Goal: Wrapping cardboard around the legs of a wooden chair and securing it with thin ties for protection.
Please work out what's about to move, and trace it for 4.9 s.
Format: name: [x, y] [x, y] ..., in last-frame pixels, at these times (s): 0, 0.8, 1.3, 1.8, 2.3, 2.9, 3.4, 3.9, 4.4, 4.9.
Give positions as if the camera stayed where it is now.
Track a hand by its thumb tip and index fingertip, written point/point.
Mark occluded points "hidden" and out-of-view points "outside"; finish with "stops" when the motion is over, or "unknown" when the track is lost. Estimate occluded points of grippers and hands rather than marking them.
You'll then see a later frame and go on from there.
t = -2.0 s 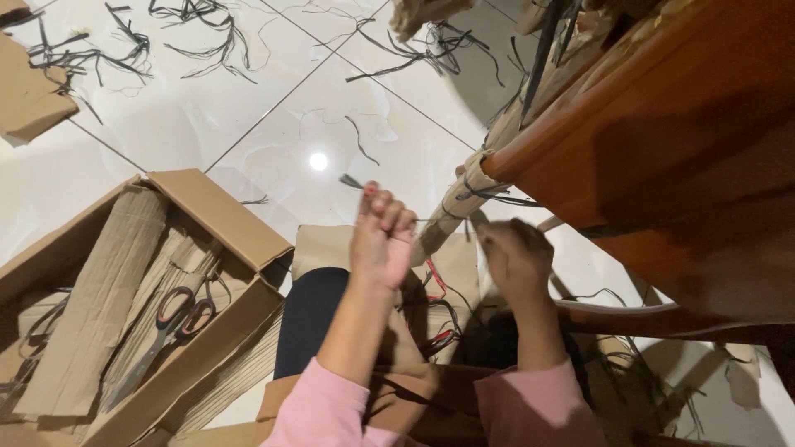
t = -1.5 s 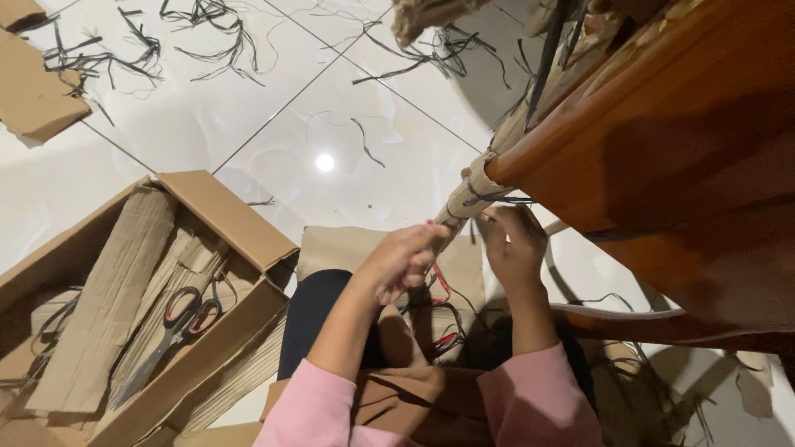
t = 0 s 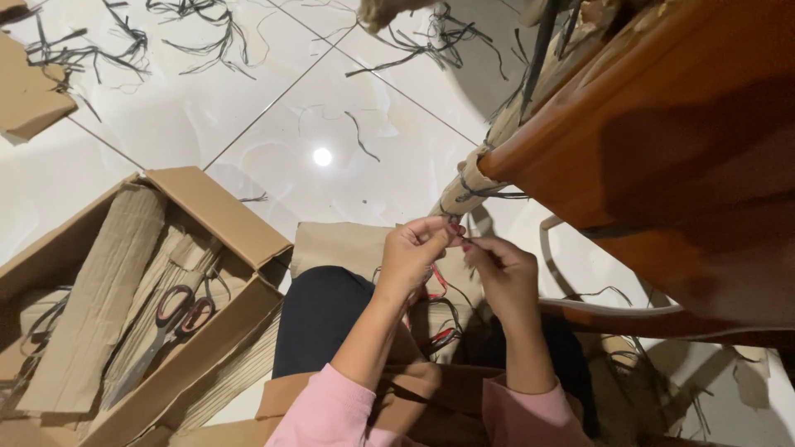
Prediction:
frayed black plastic tie: [456, 228] [451, 220] [447, 218] [453, 217] [450, 217] [459, 206] stops
black plastic tie: hidden hidden hidden hidden hidden hidden [399, 278] [418, 300] [434, 276] [440, 246]
left hand: [453, 231]/[450, 221] [446, 233]/[446, 220] [443, 230]/[439, 214] [445, 231]/[445, 222] [436, 219]/[434, 212] [413, 228]/[410, 215] [403, 310]/[407, 309] [431, 332]/[421, 327] [430, 268]/[428, 274] [384, 245]/[389, 235]
right hand: [465, 249]/[465, 243] [453, 221]/[465, 213] [451, 224]/[450, 214] [467, 225]/[479, 220] [471, 227]/[461, 254] [478, 239]/[472, 235] [413, 281]/[413, 277] [423, 280]/[426, 277] [447, 293]/[440, 267] [486, 243]/[487, 248]

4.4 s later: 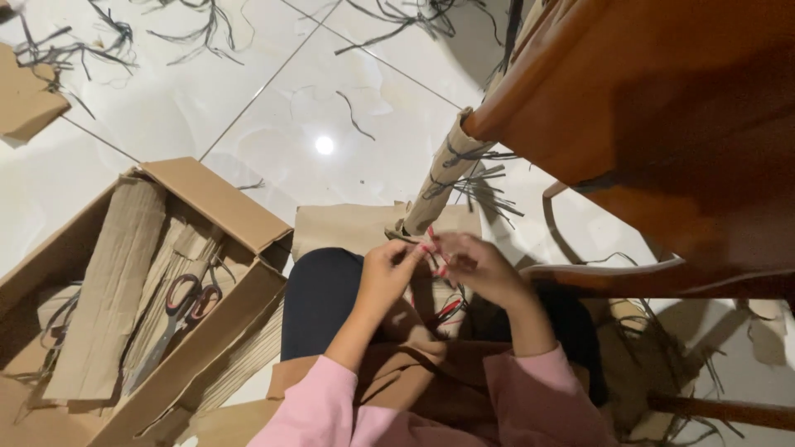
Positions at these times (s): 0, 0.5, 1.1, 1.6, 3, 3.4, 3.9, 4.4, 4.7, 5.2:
black plastic tie: [430, 256] [437, 226] [422, 200] [428, 202] [439, 222] [439, 220] [429, 224] [431, 200] [438, 198] [443, 205]
left hand: [425, 248]/[424, 255] [379, 228]/[385, 218] [399, 186]/[411, 192] [424, 206]/[411, 189] [427, 223]/[429, 222] [435, 223]/[424, 214] [420, 226]/[422, 225] [386, 187]/[393, 194] [389, 185]/[396, 195] [431, 209]/[429, 205]
right hand: [444, 272]/[436, 247] [484, 220]/[485, 225] [456, 195]/[447, 191] [451, 183]/[443, 188] [444, 219]/[446, 224] [447, 221]/[446, 215] [447, 227]/[445, 219] [477, 227]/[460, 215] [484, 209]/[474, 203] [469, 224]/[460, 227]

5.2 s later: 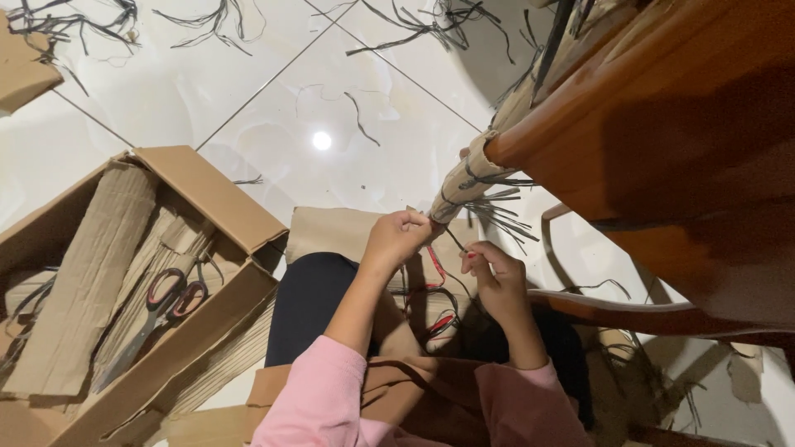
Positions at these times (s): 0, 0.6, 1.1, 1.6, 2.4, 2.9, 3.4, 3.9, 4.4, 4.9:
left hand: [431, 231]/[429, 226] [434, 233]/[430, 224] [435, 239]/[433, 228] [431, 234]/[432, 226] [433, 235]/[433, 234] [428, 237]/[430, 228] [423, 225]/[426, 220] [395, 252]/[391, 242] [383, 277]/[383, 277] [418, 290]/[411, 285]
right hand: [470, 252]/[461, 255] [434, 274]/[427, 273] [438, 265]/[435, 269] [437, 242]/[440, 233] [442, 229]/[443, 230] [443, 232]/[461, 217] [452, 230]/[452, 224] [453, 272]/[455, 262] [419, 276]/[425, 276] [422, 252]/[423, 262]

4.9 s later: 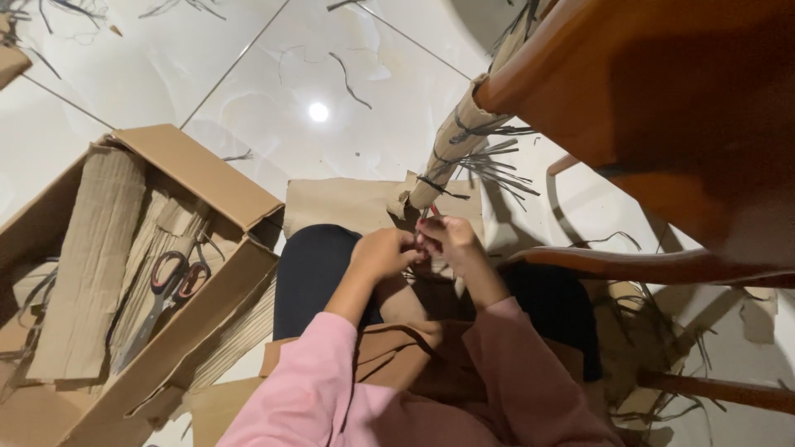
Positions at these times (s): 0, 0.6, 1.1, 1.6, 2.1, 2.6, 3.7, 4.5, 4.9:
thin dark plastic tie: [416, 246] [423, 239] [435, 217] [430, 220] [436, 215] [449, 212] [430, 209] [430, 205] [429, 202]
left hand: [418, 258]/[411, 254] [402, 224]/[398, 209] [404, 216]/[410, 195] [414, 222]/[408, 207] [420, 214]/[417, 193] [426, 215]/[421, 191] [433, 208]/[417, 171] [422, 186]/[407, 165] [422, 184]/[419, 174]
right hand: [420, 219]/[422, 229] [450, 262]/[452, 271] [463, 218]/[464, 218] [445, 207]/[446, 204] [455, 211]/[457, 209] [468, 202]/[466, 203] [443, 196]/[430, 202] [438, 192]/[422, 178] [442, 191]/[427, 175]

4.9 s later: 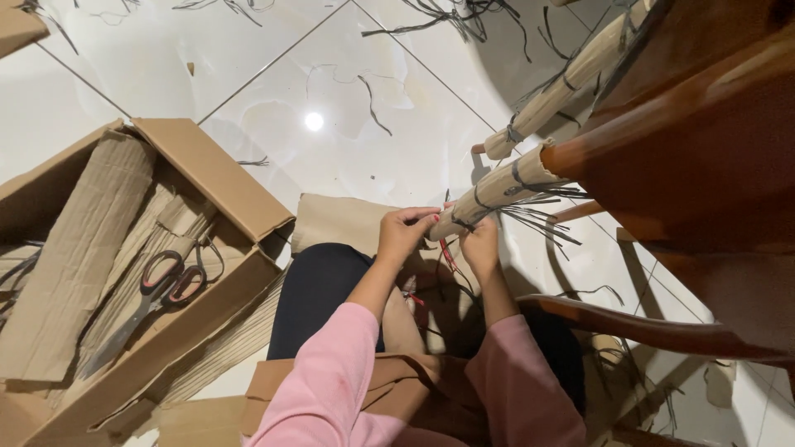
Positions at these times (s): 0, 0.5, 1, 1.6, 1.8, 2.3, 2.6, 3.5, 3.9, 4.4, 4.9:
thin dark plastic tie: [443, 238] [440, 244] [440, 267] [438, 277] [437, 262] [438, 276] [437, 277] [439, 263] [440, 270] [436, 275] [431, 268]
left hand: [439, 220]/[437, 209] [423, 242]/[422, 239] [434, 267]/[434, 263] [433, 271]/[437, 272] [435, 274]/[437, 276] [435, 286]/[434, 282] [436, 278]/[436, 278] [439, 278]/[434, 284] [439, 271]/[432, 279] [428, 309]/[438, 313] [419, 317]/[417, 316]
right hand: [459, 229]/[446, 211] [464, 248]/[464, 243] [452, 289]/[445, 290] [447, 313]/[447, 323] [452, 259]/[449, 269] [451, 283]/[448, 278] [444, 301]/[443, 307] [455, 263]/[447, 258] [467, 280]/[461, 262] [452, 250]/[447, 257] [439, 266]/[440, 269]

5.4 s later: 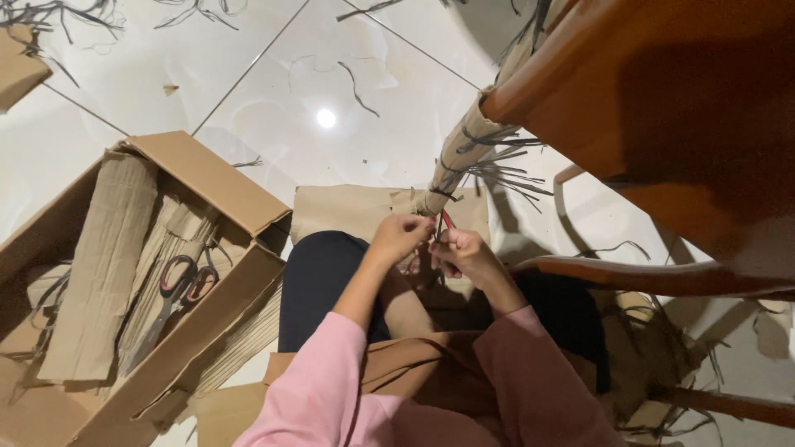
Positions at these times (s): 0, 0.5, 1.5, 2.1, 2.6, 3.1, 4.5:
thin dark plastic tie: [436, 231] [442, 234] [425, 226] [430, 223] [428, 225] [417, 228] [430, 224]
left hand: [427, 224]/[428, 229] [427, 222]/[429, 225] [428, 224]/[423, 219] [423, 228]/[424, 218] [417, 229]/[419, 227] [403, 208]/[415, 215] [423, 224]/[430, 217]
right hand: [431, 245]/[439, 253] [469, 262]/[475, 264] [431, 236]/[433, 228] [433, 225]/[434, 221] [432, 231]/[431, 228] [429, 262]/[419, 261] [442, 242]/[435, 249]

